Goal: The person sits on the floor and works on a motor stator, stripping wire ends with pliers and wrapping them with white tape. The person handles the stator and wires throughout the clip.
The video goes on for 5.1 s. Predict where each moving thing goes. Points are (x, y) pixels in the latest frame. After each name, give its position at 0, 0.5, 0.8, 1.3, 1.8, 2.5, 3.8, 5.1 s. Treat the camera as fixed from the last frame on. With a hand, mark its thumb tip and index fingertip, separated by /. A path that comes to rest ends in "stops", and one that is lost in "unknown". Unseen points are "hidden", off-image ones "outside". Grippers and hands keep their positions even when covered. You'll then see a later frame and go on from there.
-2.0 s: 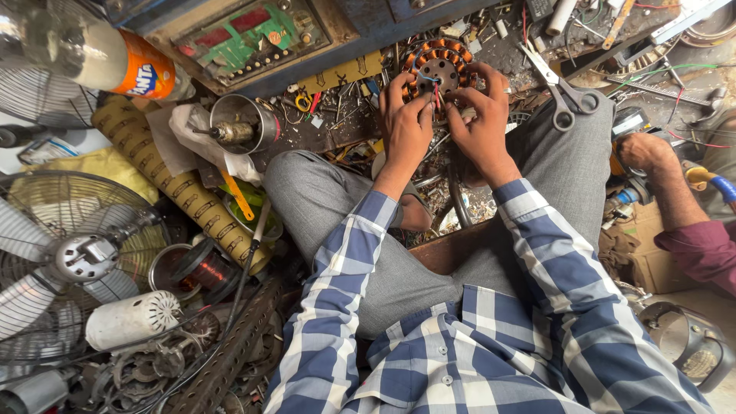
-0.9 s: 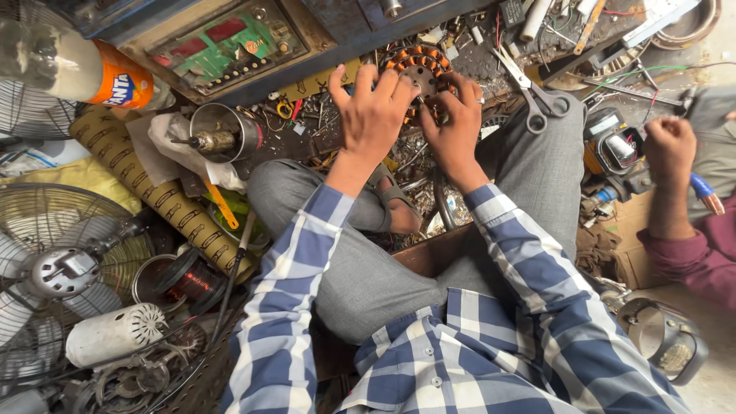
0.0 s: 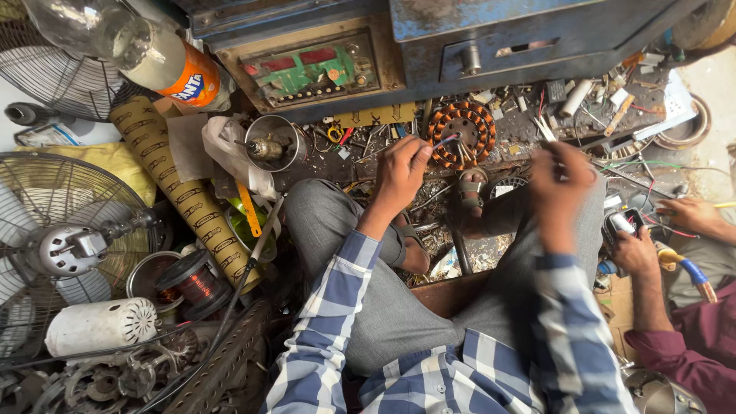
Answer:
grey-handled scissors: (552, 144) (560, 159) (555, 148) (558, 140) (540, 157) (522, 120) (507, 120) (508, 119)
left hand: (428, 145)/(427, 148) (427, 148)/(426, 152) (427, 146)/(428, 152) (427, 147)/(427, 151) (426, 144)/(421, 150) (403, 146)/(395, 134) outside outside
right hand: (541, 151)/(548, 144) (564, 184)/(576, 161) (561, 174)/(571, 161) (545, 163)/(565, 147) (539, 186)/(553, 163) (534, 128)/(541, 113) (546, 108)/(549, 106) (548, 107)/(551, 102)

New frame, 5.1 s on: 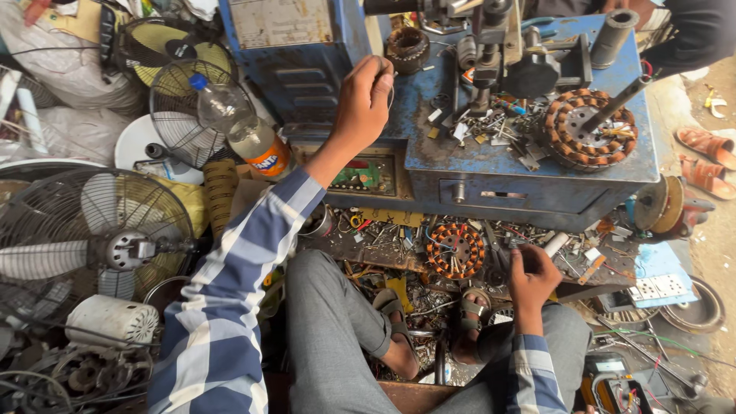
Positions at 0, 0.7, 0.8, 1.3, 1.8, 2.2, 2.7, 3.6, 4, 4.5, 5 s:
grey-handled scissors: (501, 253) (500, 240) (497, 238) (494, 244) (498, 264) (516, 272) (541, 282) stops
white thread spool: hidden hidden hidden (469, 29) (399, 213) (385, 318) (393, 260) (390, 215) (387, 222) (387, 230) (380, 231)
left hand: (389, 75)/(388, 82) (427, 62)/(428, 59) (439, 49)/(443, 43) (466, 43)/(465, 18) (388, 231)/(387, 198) (367, 335)/(378, 306) (390, 270)/(393, 254) (388, 223)/(394, 205) (387, 229)/(388, 206) (387, 238)/(387, 216) (454, 327)/(460, 312)
right hand: (517, 249)/(521, 246) (480, 253)/(482, 248) (483, 250)/(484, 247) (484, 246)/(486, 245) (494, 286)/(512, 271) (417, 341)/(418, 316) (437, 333)/(436, 326) (451, 313)/(454, 308) (450, 330)/(453, 328) (450, 336)/(451, 333) (451, 327)/(454, 323)

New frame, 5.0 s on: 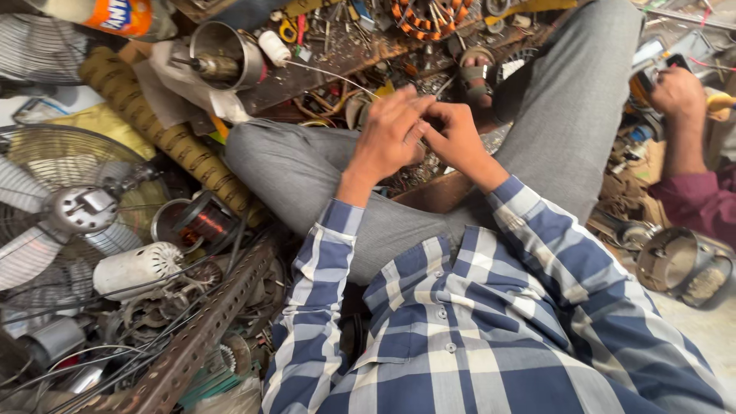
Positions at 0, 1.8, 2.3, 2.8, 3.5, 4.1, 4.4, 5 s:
grey-handled scissors: (496, 9) hidden (524, 26) (324, 116) (335, 117) outside outside outside
piece of white thread: hidden hidden hidden hidden (306, 98) (300, 91) (301, 79) (377, 104)
left hand: (418, 120)/(418, 99) (319, 90)/(323, 94) (293, 84)/(303, 75) (285, 86)/(298, 75) (297, 89)/(308, 99) (297, 93)/(305, 84) (302, 96)/(306, 82) (375, 100)/(359, 76)
right hand: (417, 122)/(419, 115) (522, 2)/(527, 0) (533, 62)/(538, 38) (341, 132)/(340, 149) (345, 137)/(359, 146) (534, 9)/outside outside (382, 108)/(378, 58)

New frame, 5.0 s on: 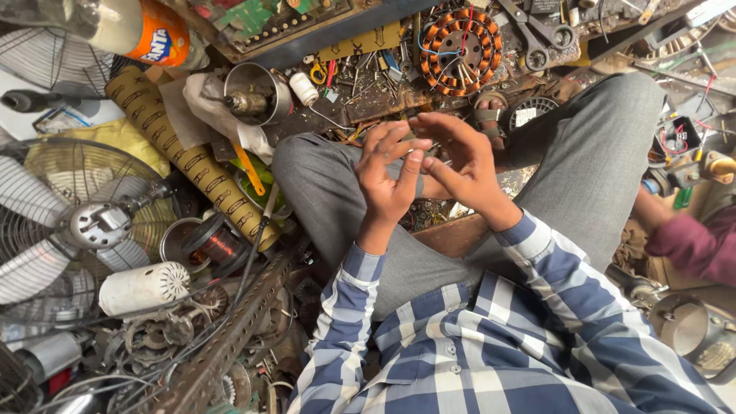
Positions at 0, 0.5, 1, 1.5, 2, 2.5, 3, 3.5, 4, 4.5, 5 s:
copper-wound motor stator: (460, 51) (460, 51) (447, 43) (450, 45) (451, 40) (447, 36) (459, 42) stops
piece of white thread: (419, 154) (422, 131) (448, 64) (454, 62) (454, 63) (449, 64) (432, 81) (435, 82) (430, 82) (437, 84) (438, 82)
left hand: (415, 150)/(404, 127) (411, 128)/(398, 115) (437, 76)/(430, 45) (437, 72)/(431, 56) (440, 72)/(433, 64) (439, 67)/(432, 73) (408, 93)/(401, 98) (400, 89)/(389, 94) (394, 87)/(390, 94) (400, 88)/(413, 80) (416, 82)/(421, 79)
right hand: (423, 159)/(425, 112) (434, 135)/(436, 132) (471, 62)/(476, 56) (466, 68)/(469, 55) (464, 66)/(467, 50) (461, 61)/(470, 51) (547, 51)/(546, 47) (490, 98)/(490, 95) (489, 93)/(500, 88) (496, 96)/(501, 88) (498, 67)/(500, 60)

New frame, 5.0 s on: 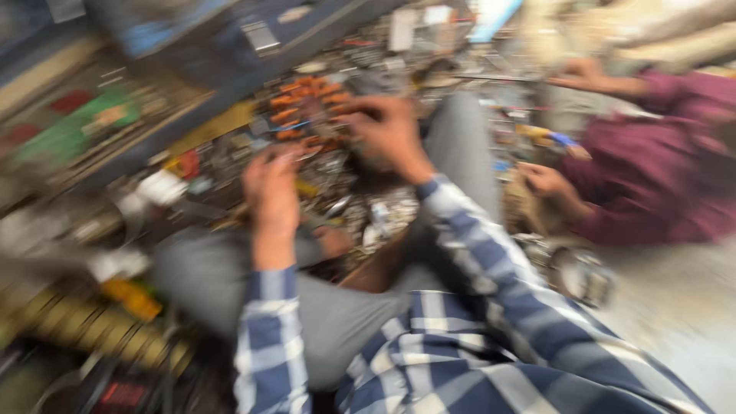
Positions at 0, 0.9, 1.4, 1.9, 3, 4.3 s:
piece of white thread: (308, 148) (307, 145) (327, 140) (326, 147) (328, 141) (331, 141)
left hand: (285, 157)/(289, 153) (268, 149)/(273, 152) (310, 150)/(311, 143) (327, 152)/(309, 129) (330, 152)/(314, 126) (335, 152)/(314, 135)
right hand: (352, 120)/(352, 113) (375, 116)/(375, 102) (356, 126)/(353, 120) (332, 166)/(327, 155) (335, 154)/(334, 146) (340, 139)/(347, 146)

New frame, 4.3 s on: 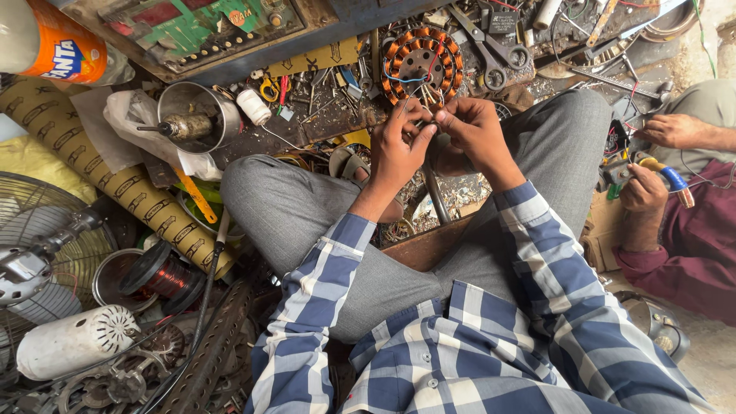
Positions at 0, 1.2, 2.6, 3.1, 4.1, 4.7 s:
piece of white thread: (431, 113) (425, 92) (431, 106) (428, 111) (427, 110) (431, 104)
left hand: (432, 126)/(419, 102) (374, 107)/(376, 104) (431, 117)/(424, 100) (425, 109)/(413, 98) (429, 117)/(418, 103) (428, 117)/(425, 116)
right hand: (440, 114)/(444, 123) (469, 49)/(479, 54) (441, 104)/(450, 107) (442, 127)/(450, 124) (434, 119)/(438, 113) (442, 107)/(444, 111)

